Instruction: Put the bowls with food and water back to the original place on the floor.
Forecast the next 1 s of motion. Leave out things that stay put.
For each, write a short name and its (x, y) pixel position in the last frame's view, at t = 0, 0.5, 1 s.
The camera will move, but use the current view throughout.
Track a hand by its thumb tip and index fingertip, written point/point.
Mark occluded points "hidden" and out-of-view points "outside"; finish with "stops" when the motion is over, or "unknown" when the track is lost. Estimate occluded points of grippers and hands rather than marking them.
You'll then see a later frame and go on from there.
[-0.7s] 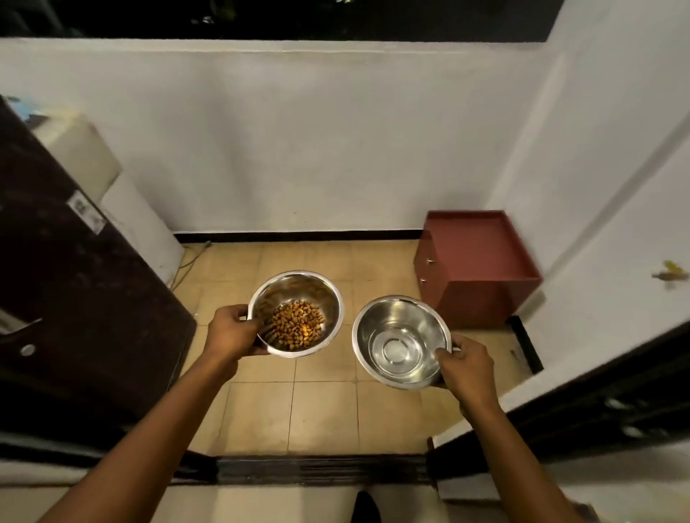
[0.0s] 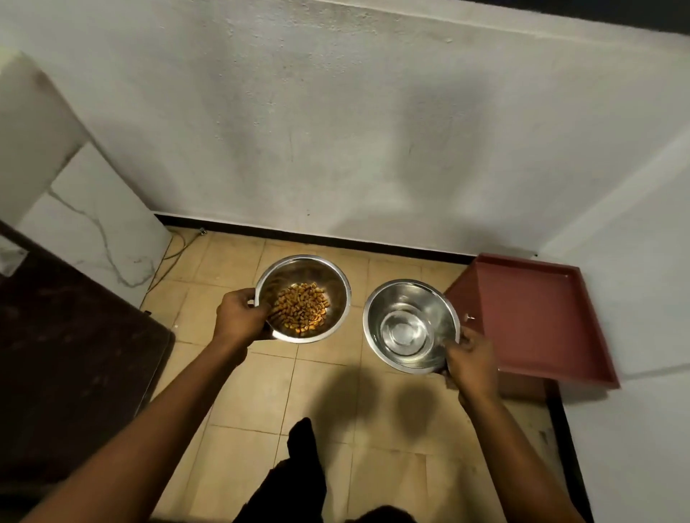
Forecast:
steel bowl with pet food: (303, 299) (315, 231) (328, 254)
steel bowl with water: (411, 326) (396, 243) (379, 265)
left hand: (271, 307)/(271, 299) (297, 233)/(293, 229) (316, 257)/(314, 254)
right hand: (444, 341)/(438, 334) (415, 250)/(414, 246) (391, 270)/(393, 265)

